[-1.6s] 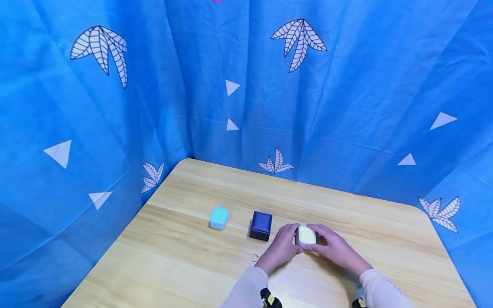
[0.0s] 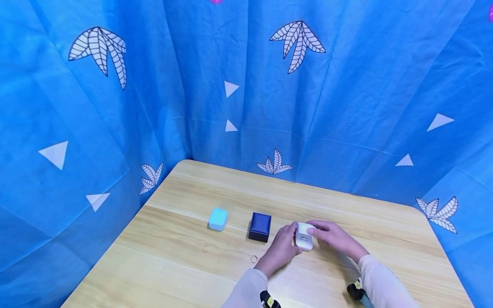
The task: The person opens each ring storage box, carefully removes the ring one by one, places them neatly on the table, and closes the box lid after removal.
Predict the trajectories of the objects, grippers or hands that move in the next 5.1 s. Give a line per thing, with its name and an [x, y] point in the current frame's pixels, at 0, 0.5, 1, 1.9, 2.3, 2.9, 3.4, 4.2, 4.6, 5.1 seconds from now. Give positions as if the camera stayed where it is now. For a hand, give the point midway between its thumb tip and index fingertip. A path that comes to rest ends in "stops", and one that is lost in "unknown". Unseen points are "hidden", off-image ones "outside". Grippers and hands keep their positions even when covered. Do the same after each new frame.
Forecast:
small metal ring: [304, 238] [304, 238] [304, 238] [304, 238] [303, 239] [303, 238] [303, 238] [305, 242] [303, 250] [300, 266]
right hand: [305, 227] [307, 224] [319, 222] [304, 240] [303, 241] [303, 240] [304, 240] [305, 243] [304, 251] [301, 265]

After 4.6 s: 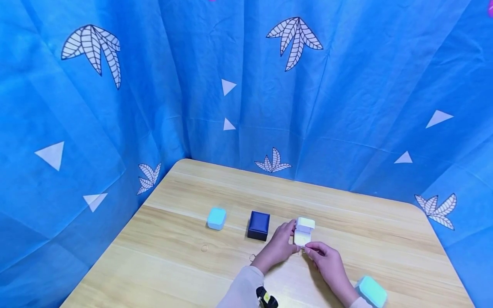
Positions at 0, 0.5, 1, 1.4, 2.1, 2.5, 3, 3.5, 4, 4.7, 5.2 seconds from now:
small metal ring: [302, 249] [299, 265] stops
right hand: [303, 250] [300, 264] [298, 268] [299, 267] [304, 246] [313, 224] [308, 217] [305, 219] [304, 221] [305, 225] [305, 230]

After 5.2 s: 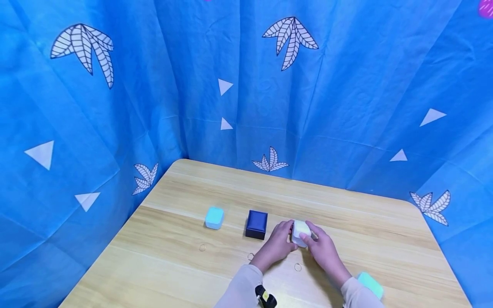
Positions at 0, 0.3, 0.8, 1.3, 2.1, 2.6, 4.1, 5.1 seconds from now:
mint green ring box: [371, 287] [371, 287] [371, 287] [371, 287] [371, 287] [371, 287] [370, 287] [363, 272]
left hand: [294, 235] [295, 235] [295, 236] [296, 233] [325, 244] [355, 266] [363, 288] [354, 273]
right hand: [302, 229] [301, 232] [299, 233] [301, 233] [332, 242] [361, 255] [369, 289] [361, 275]

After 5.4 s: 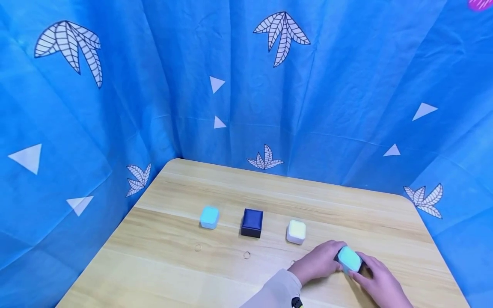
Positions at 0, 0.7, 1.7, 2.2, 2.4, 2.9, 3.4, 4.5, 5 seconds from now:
mint green ring box: [349, 260] [342, 249] [339, 242] [338, 243] stops
left hand: [344, 259] [334, 248] [330, 243] stops
right hand: [350, 263] [340, 250] [335, 242] [337, 242] [336, 242] [338, 243] [338, 242] [339, 236] [341, 229]

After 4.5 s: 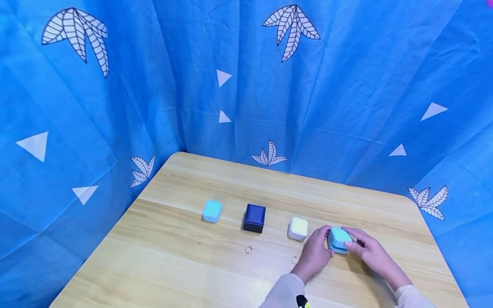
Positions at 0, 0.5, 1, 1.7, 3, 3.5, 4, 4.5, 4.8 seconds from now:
right hand: [341, 235] [343, 227] [345, 225] [356, 232] [339, 245] [339, 245] [339, 244] [341, 243] [342, 247]

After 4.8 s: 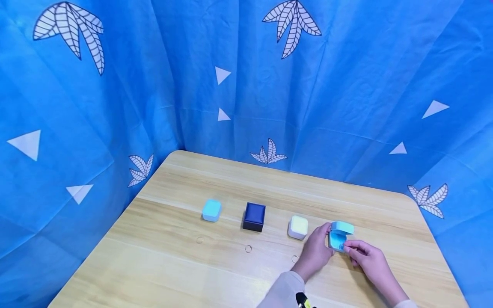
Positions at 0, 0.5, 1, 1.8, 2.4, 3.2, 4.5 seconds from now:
thin gold ring: [342, 246] [340, 259] [338, 270] stops
right hand: [342, 246] [341, 260] [339, 269] [337, 269] [341, 255] [350, 222] [343, 230]

